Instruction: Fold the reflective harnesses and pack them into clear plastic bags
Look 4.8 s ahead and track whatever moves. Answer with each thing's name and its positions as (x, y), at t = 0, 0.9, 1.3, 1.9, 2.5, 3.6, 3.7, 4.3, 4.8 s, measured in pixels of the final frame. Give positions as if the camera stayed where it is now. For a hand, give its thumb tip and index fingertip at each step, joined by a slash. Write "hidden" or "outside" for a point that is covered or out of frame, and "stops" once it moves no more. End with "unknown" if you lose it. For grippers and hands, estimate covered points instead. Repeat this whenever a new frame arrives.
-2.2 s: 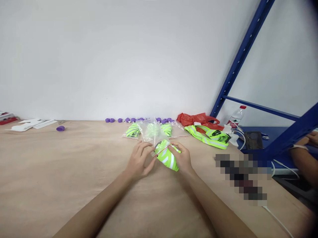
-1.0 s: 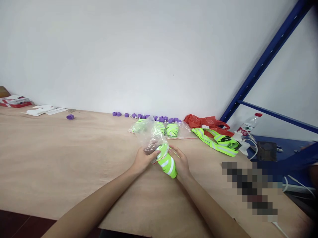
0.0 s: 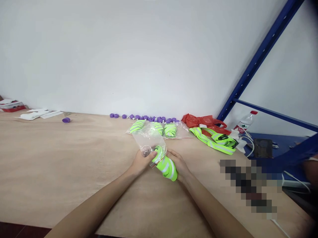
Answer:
folded neon reflective harness: (165, 165) (161, 160) (162, 159) (154, 149) (155, 150) (154, 149) (155, 149) (152, 143) (156, 143)
clear plastic zip bag: (151, 142) (149, 145) (150, 148) (145, 140) (148, 141) (152, 145) (152, 144) (155, 147) (157, 147)
right hand: (165, 151)/(162, 151) (164, 150)/(162, 148) (165, 150)/(169, 151) (159, 153)/(158, 149) (161, 153)/(158, 152) (161, 154)/(159, 152) (161, 153)/(160, 151) (158, 158)/(157, 154) (159, 159)/(159, 156)

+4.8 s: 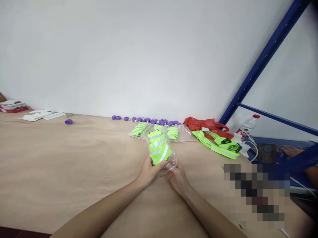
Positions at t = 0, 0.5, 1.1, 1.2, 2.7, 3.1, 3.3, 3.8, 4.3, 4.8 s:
folded neon reflective harness: (160, 147) (154, 142) (159, 164) (159, 166) (163, 178) (161, 179) (161, 178) (163, 179) (164, 180) (164, 186)
clear plastic zip bag: (161, 151) (156, 146) (158, 170) (158, 171) (163, 175) (161, 176) (161, 175) (163, 177) (164, 178) (165, 184)
left hand: (168, 161)/(165, 155) (161, 154)/(158, 150) (162, 163)/(164, 168) (161, 160)/(163, 171) (159, 152)/(160, 158) (157, 151)/(156, 158) (157, 151)/(156, 158) (156, 151)/(157, 159) (157, 152)/(159, 158) (161, 156)/(159, 162)
right hand: (164, 164)/(163, 160) (164, 163)/(161, 162) (167, 166)/(157, 156) (165, 168)/(156, 157) (171, 153)/(170, 155) (172, 153)/(172, 157) (172, 153)/(172, 157) (173, 154)/(173, 158) (171, 155)/(170, 158) (170, 156)/(169, 160)

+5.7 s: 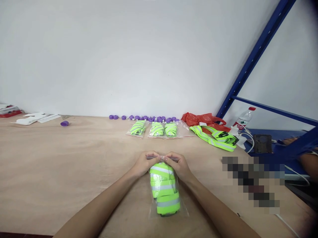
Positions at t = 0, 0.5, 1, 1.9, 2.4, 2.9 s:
folded neon reflective harness: (164, 188) (142, 165) (114, 140) (121, 127) stops
clear plastic zip bag: (165, 187) (144, 164) (115, 142) (120, 128) stops
neon reflective harness with black buckles: (215, 138) (215, 138) (215, 138) (215, 138) (209, 134) (210, 136)
left hand: (164, 158)/(162, 160) (141, 142)/(140, 146) (112, 156)/(114, 149) (121, 138)/(119, 127) (122, 137)/(119, 129) (120, 137)/(118, 132)
right hand: (163, 157)/(164, 161) (173, 146)/(165, 150) (166, 151)/(163, 154) (163, 154)/(162, 161) (208, 137)/(210, 128) (221, 135)/(225, 133)

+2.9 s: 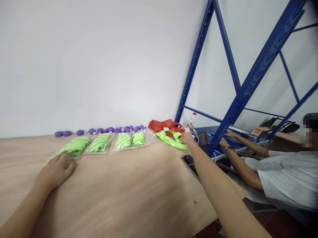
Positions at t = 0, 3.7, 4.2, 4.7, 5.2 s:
neon reflective harness with black buckles: (172, 139) (111, 192) (115, 192) (113, 180) (116, 182)
right hand: (179, 136)/(181, 134) (211, 184)/(199, 179) (209, 175)/(201, 167) (214, 167)/(199, 159) (214, 201)/(204, 195)

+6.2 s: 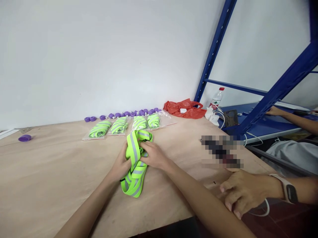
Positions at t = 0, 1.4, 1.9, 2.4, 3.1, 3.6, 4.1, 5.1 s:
neon reflective harness with black buckles: (136, 162) (142, 154) (145, 145) (142, 150) (143, 155) (138, 155) (136, 144) (145, 143)
left hand: (141, 155)/(137, 138) (136, 151)/(137, 150) (113, 142)/(115, 141) (113, 137)/(116, 139) (149, 173)/(144, 167) (141, 157)/(135, 162) (140, 123)/(132, 130) (137, 113)/(134, 118)
right hand: (137, 156)/(134, 148) (167, 127)/(165, 131) (186, 125)/(183, 126) (175, 124)/(172, 127) (176, 123)/(169, 134) (169, 125)/(165, 136) (152, 127)/(149, 134) (148, 110)/(150, 110)

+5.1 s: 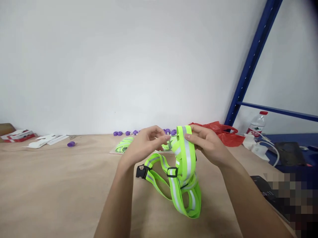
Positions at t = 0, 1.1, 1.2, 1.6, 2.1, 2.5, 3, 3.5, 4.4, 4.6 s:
neon reflective harness with black buckles: (177, 172) (160, 163) (159, 161) (162, 158) (173, 164) (172, 167) (161, 156) (160, 151) (187, 176) (189, 187)
left hand: (171, 138)/(166, 141) (163, 123)/(160, 131) (162, 121)/(158, 129) (166, 128)/(160, 128) (183, 160)/(173, 140) (185, 152)/(178, 155) (150, 113)/(146, 118) (124, 109)/(124, 117) (167, 141)/(166, 145) (172, 158)/(170, 154)
right hand: (182, 136)/(183, 136) (165, 145)/(168, 153) (162, 156)/(162, 158) (172, 139)/(167, 137) (193, 120)/(195, 123) (195, 119)/(192, 128) (166, 155)/(173, 161) (179, 146)/(173, 146) (207, 133)/(200, 127) (212, 151)/(204, 149)

